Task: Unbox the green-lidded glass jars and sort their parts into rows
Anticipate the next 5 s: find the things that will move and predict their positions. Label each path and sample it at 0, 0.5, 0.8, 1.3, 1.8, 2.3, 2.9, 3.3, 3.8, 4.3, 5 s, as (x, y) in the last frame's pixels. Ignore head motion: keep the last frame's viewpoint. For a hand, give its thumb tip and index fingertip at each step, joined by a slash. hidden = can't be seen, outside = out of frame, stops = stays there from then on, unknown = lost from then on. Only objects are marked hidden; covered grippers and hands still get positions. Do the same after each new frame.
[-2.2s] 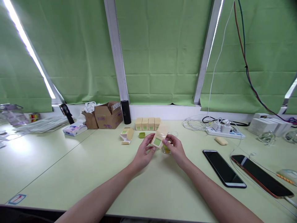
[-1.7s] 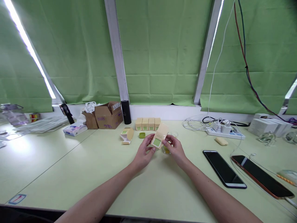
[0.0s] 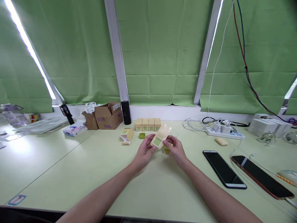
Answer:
left hand: (157, 146)/(156, 136) (157, 147)/(156, 136) (157, 148)/(156, 136) (157, 145)/(155, 136) (160, 153)/(157, 136) (156, 150)/(156, 138) (154, 147)/(156, 138) (154, 144)/(155, 138) (158, 147)/(156, 138) (154, 142)/(153, 140) (155, 142)/(153, 142)

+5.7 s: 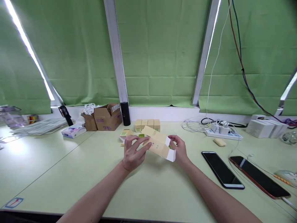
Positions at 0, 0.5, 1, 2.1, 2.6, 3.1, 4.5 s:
beige carton with green label: (157, 142) (146, 124) (132, 131) (133, 137) (134, 138) (134, 137) (131, 139)
left hand: (145, 144)/(153, 145) (140, 131)/(138, 131) (129, 130)/(128, 132) (129, 134)/(125, 136) (134, 137)/(132, 133) (136, 139)/(132, 133) (163, 154)/(165, 141)

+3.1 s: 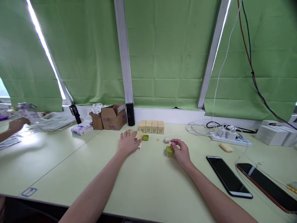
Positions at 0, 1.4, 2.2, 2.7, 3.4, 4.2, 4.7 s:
green jar lid: (170, 149) (170, 149) (167, 146) (165, 143) (166, 142) (165, 144) (164, 145)
clear glass jar: (170, 154) (170, 154) (168, 150) (168, 144) (169, 144) (168, 146) (168, 146)
left hand: (140, 139)/(137, 133) (166, 156)/(168, 143) (167, 152)/(167, 143) (162, 141)/(163, 139) (163, 142)/(164, 140) (163, 141)/(162, 142) (161, 141)/(160, 143)
right hand: (173, 142)/(170, 142) (174, 142)/(172, 141) (171, 142)/(170, 141) (170, 142)/(167, 142) (172, 140)/(168, 142) (168, 145)/(169, 138) (165, 151)/(167, 139)

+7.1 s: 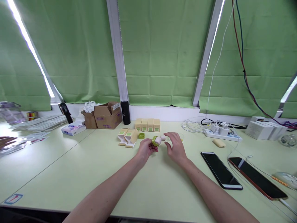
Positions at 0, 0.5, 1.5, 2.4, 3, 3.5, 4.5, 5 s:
green jar lid: (155, 142) (156, 146) (161, 143) (158, 146) (158, 145) hidden hidden (161, 140)
pinkish-white jar insert: (158, 141) (159, 144) (164, 143) (161, 146) (161, 144) (159, 144) (161, 142) (164, 142)
left hand: (154, 142)/(153, 142) (156, 143)/(155, 145) (156, 139)/(154, 139) (159, 146)/(162, 143) (159, 144)/(162, 143) (158, 144)/(162, 143) (158, 142)/(159, 138) (161, 147)/(161, 143)
right hand: (167, 143)/(163, 135) (163, 147)/(157, 142) (162, 144)/(164, 141) (163, 149)/(159, 144) (164, 148)/(159, 143) (163, 148)/(158, 144) (161, 145)/(162, 137) (160, 142)/(160, 138)

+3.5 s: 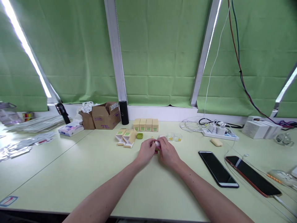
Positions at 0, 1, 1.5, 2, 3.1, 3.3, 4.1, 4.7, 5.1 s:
green jar lid: hidden hidden (159, 140) (158, 142) (155, 142) (156, 142) (157, 142) (156, 141) (152, 138)
pinkish-white jar insert: (157, 144) (159, 141) (162, 142) (162, 143) (158, 142) (158, 142) (162, 140) (168, 135) (169, 135)
left hand: (156, 144)/(160, 143) (156, 141)/(157, 138) (159, 147)/(159, 142) (158, 142)/(159, 138) (157, 142)/(159, 140) (156, 142)/(159, 140) (160, 145)/(159, 138) (159, 143)/(157, 138) (156, 140)/(152, 135)
right hand: (161, 148)/(156, 143) (159, 144)/(160, 137) (158, 141)/(158, 138) (162, 145)/(159, 138) (161, 144)/(157, 140) (161, 145)/(156, 140) (162, 142)/(160, 139) (171, 133)/(166, 136) (171, 133)/(168, 135)

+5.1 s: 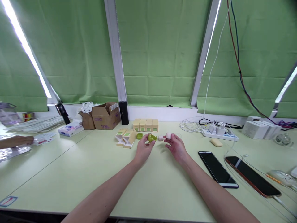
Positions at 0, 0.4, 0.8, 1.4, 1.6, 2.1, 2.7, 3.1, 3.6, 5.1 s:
green jar lid: (152, 138) (150, 137) (147, 137) (151, 138) (151, 138) (151, 138) (151, 138) (151, 138) (151, 138) (146, 135)
pinkish-white jar insert: (168, 136) (170, 136) (161, 141) (156, 142) (156, 142) (156, 142) (156, 142) (156, 142) (156, 142) (155, 139)
left hand: (156, 140)/(152, 135) (153, 139)/(150, 135) (150, 137)/(147, 134) (154, 139)/(151, 135) (155, 139)/(151, 135) (155, 139)/(151, 136) (155, 139)/(151, 136) (155, 139)/(151, 136) (155, 139)/(151, 136) (150, 136)/(147, 133)
right hand: (171, 133)/(168, 135) (167, 137)/(168, 132) (164, 144)/(160, 140) (164, 141)/(161, 134) (172, 140)/(170, 131) (179, 139)/(174, 132) (173, 140)/(171, 133) (163, 141)/(161, 134) (166, 140)/(164, 136) (158, 141)/(157, 138)

